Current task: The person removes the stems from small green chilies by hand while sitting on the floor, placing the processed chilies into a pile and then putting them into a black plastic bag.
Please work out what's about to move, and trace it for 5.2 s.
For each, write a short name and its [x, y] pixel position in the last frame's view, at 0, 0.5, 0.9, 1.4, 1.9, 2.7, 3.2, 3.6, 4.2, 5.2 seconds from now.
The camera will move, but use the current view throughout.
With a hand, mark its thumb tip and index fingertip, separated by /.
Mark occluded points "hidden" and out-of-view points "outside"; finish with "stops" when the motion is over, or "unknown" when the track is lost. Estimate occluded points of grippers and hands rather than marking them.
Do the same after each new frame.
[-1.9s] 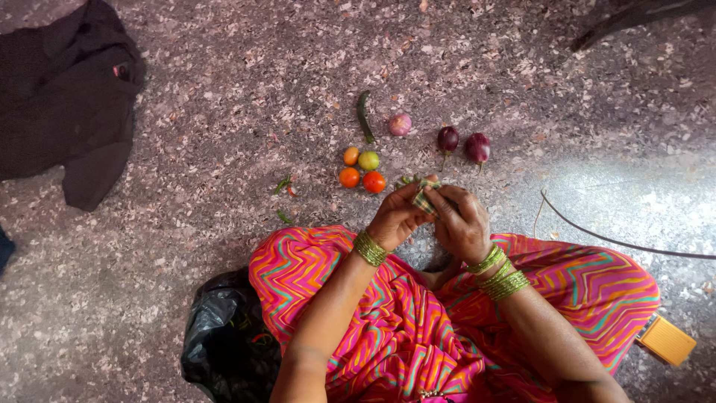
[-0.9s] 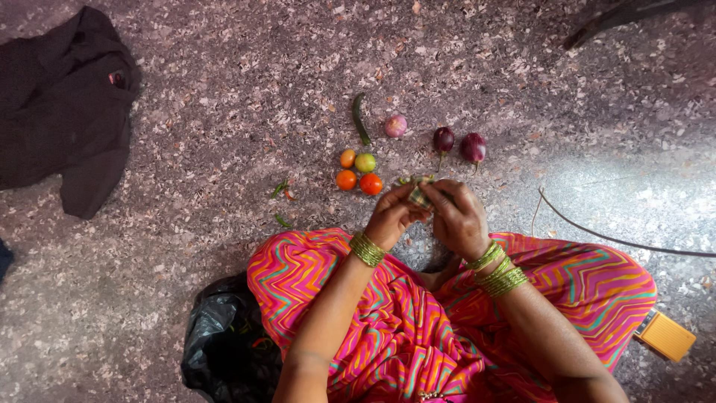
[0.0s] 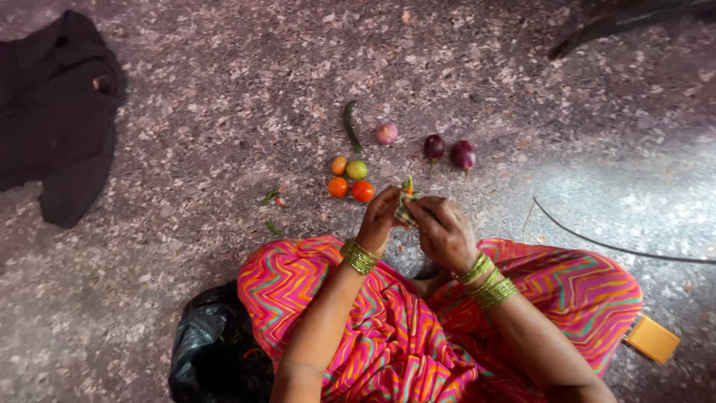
green checked cloth: [406, 210] [409, 214] [411, 207] [420, 206] [410, 225] [415, 209] [410, 217] [406, 215] [422, 205] [410, 219]
left hand: [397, 199]/[407, 192] [401, 208]/[411, 199] [403, 212]/[409, 200] [406, 200]/[401, 197] [407, 212]/[401, 212] [404, 216]/[404, 201] [398, 209]/[406, 198] [396, 205]/[410, 194] [400, 201]/[416, 197] [390, 203]/[409, 192]
right hand: [425, 223]/[408, 203] [430, 222]/[410, 206] [432, 215]/[416, 197] [439, 214]/[424, 192] [426, 226]/[413, 217] [429, 218]/[418, 202] [424, 221]/[411, 209] [425, 219]/[409, 206] [436, 212]/[423, 191] [424, 224]/[408, 207]

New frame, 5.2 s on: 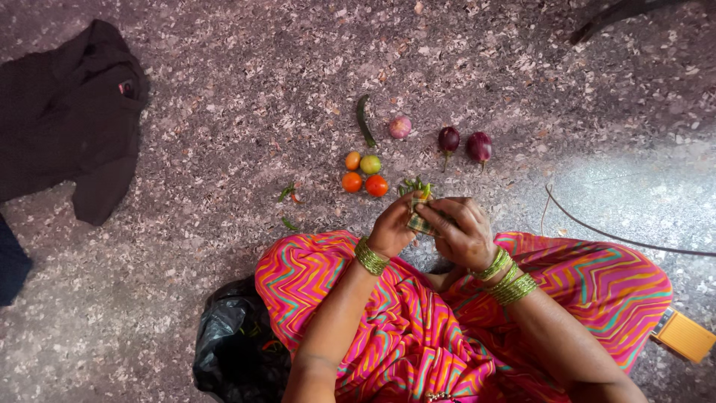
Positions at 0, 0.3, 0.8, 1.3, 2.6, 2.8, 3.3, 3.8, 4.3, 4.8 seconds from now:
green checked cloth: [422, 221] [446, 197] [455, 191] [459, 184] [417, 219] [427, 213] [418, 232] [428, 223] [436, 223] [424, 227]
left hand: [403, 203]/[422, 191] [410, 198]/[417, 194] [432, 205]/[426, 202] [422, 207]/[431, 204] [409, 210]/[418, 200] [415, 212]/[422, 205] [411, 218]/[419, 209] [411, 218]/[421, 206] [417, 218]/[425, 210] [415, 215]/[421, 204]
right hand: [437, 226]/[420, 209] [447, 202]/[446, 181] [442, 196]/[440, 195] [450, 188]/[451, 181] [431, 224]/[416, 211] [437, 214]/[428, 205] [434, 235]/[418, 221] [437, 221]/[428, 213] [445, 226]/[435, 207] [439, 229]/[423, 214]

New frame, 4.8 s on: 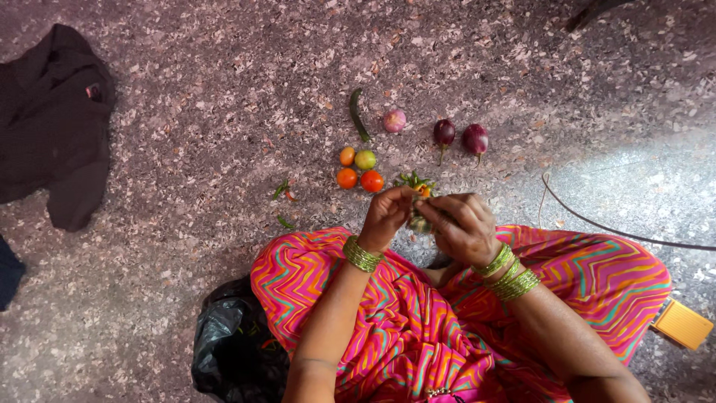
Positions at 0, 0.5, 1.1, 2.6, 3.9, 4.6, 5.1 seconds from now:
green checked cloth: [421, 219] [443, 199] [452, 208] [417, 215] [423, 216] [433, 202] [433, 194]
small orange chili: [424, 191] [415, 175] [410, 188] hidden hidden hidden hidden
handful of small green chilies: [283, 189] [283, 189] [283, 189] hidden [340, 190] [385, 202] [404, 206]
left hand: [412, 207]/[418, 195] [410, 185]/[407, 182] [409, 191]/[400, 183] [296, 208]/[276, 184] [320, 152]/[337, 172] [378, 183]/[392, 188] [412, 207]/[420, 198]
right hand: [436, 221]/[419, 207] [461, 208]/[447, 186] [467, 208]/[451, 190] [430, 220]/[410, 199] [436, 222]/[421, 202] [444, 209]/[432, 186] [418, 204]/[420, 187]

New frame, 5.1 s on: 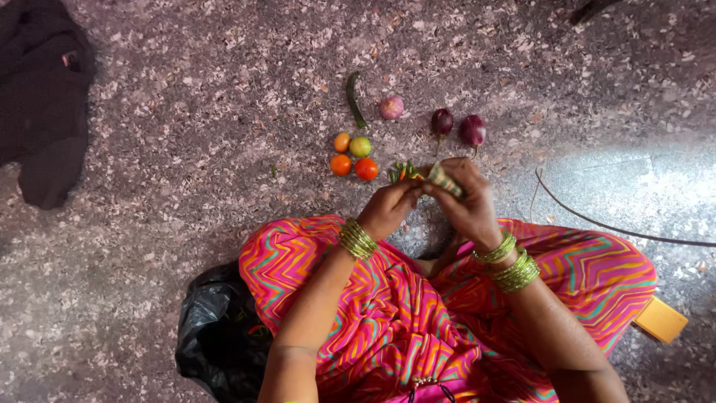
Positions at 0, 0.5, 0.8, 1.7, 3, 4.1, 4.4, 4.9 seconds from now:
green checked cloth: [444, 179] [454, 175] [447, 182] [432, 206] [435, 215] [431, 210] [443, 195] [443, 195]
handful of small green chilies: [409, 193] [409, 194] [410, 195] [397, 216] hidden [397, 200] [403, 201] [395, 202]
left hand: [419, 193]/[427, 185] [427, 197]/[430, 189] [423, 196]/[430, 194] [409, 199]/[415, 206] [413, 211]/[422, 216] [416, 190]/[409, 189] [420, 195]/[416, 191] [415, 194]/[416, 184]
right hand: [428, 189]/[431, 172] [440, 177]/[449, 174] [440, 180]/[447, 173] [432, 216]/[432, 190] [440, 218]/[436, 198] [426, 206]/[428, 192] [454, 200]/[444, 173] [453, 200]/[445, 176]

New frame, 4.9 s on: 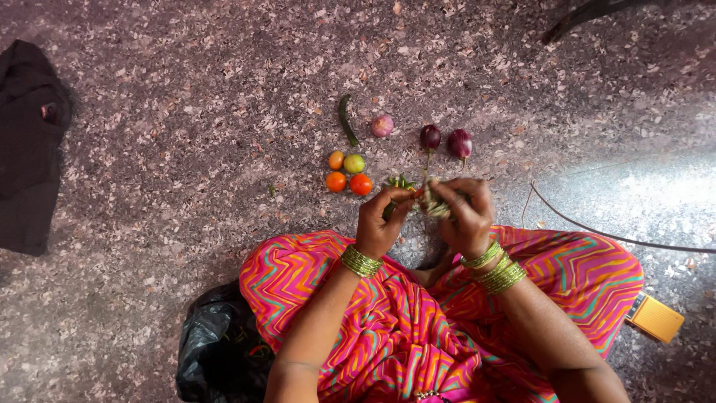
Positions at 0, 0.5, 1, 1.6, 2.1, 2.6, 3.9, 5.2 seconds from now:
green checked cloth: [435, 201] [417, 217] [413, 223] [422, 217] [408, 218] [450, 191] [406, 210] [409, 211]
handful of small green chilies: [390, 209] [391, 214] [393, 215] hidden hidden [411, 197] hidden hidden
left hand: [408, 203]/[410, 193] [410, 209]/[411, 198] [411, 212]/[413, 200] [408, 207]/[411, 197] [402, 206]/[406, 195] [406, 206]/[415, 194] [394, 203]/[416, 189] [402, 206]/[413, 196]
right hand: [445, 206]/[437, 183] [424, 217]/[417, 207] [426, 226]/[411, 209] [425, 212]/[420, 192] [425, 229]/[406, 197] [443, 195]/[452, 170] [422, 225]/[406, 197] [425, 225]/[407, 196]

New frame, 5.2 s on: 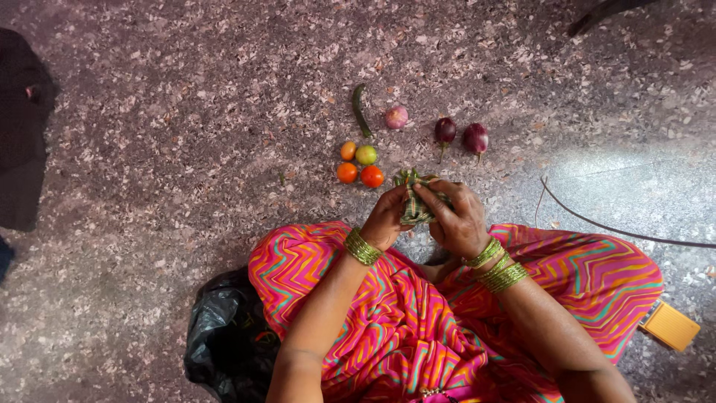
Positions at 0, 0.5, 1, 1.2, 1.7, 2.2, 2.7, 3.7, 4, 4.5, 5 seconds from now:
green checked cloth: [420, 201] [428, 201] [428, 199] [436, 196] [449, 184] [435, 203] [424, 210] [452, 173] stops
handful of small green chilies: hidden [404, 209] [403, 210] [398, 207] [404, 214] [414, 193] [411, 187] [385, 191] [378, 193] [398, 182] [395, 184]
left hand: [411, 197]/[423, 187] [412, 195]/[429, 184] [410, 194]/[427, 181] [405, 190]/[422, 176] [412, 198]/[424, 193] [410, 191]/[414, 194] [405, 193]/[412, 194] [408, 190]/[397, 188] [373, 170]/[380, 169] [387, 167]/[398, 163] [393, 173]/[399, 170]
right hand: [436, 217]/[418, 187] [437, 207]/[428, 179] [437, 202]/[427, 173] [437, 195]/[439, 168] [431, 193]/[427, 185] [435, 204]/[433, 182] [428, 210]/[423, 190] [450, 179]/[450, 159] [450, 181]/[448, 161] [440, 178]/[440, 164] [437, 176]/[437, 164]

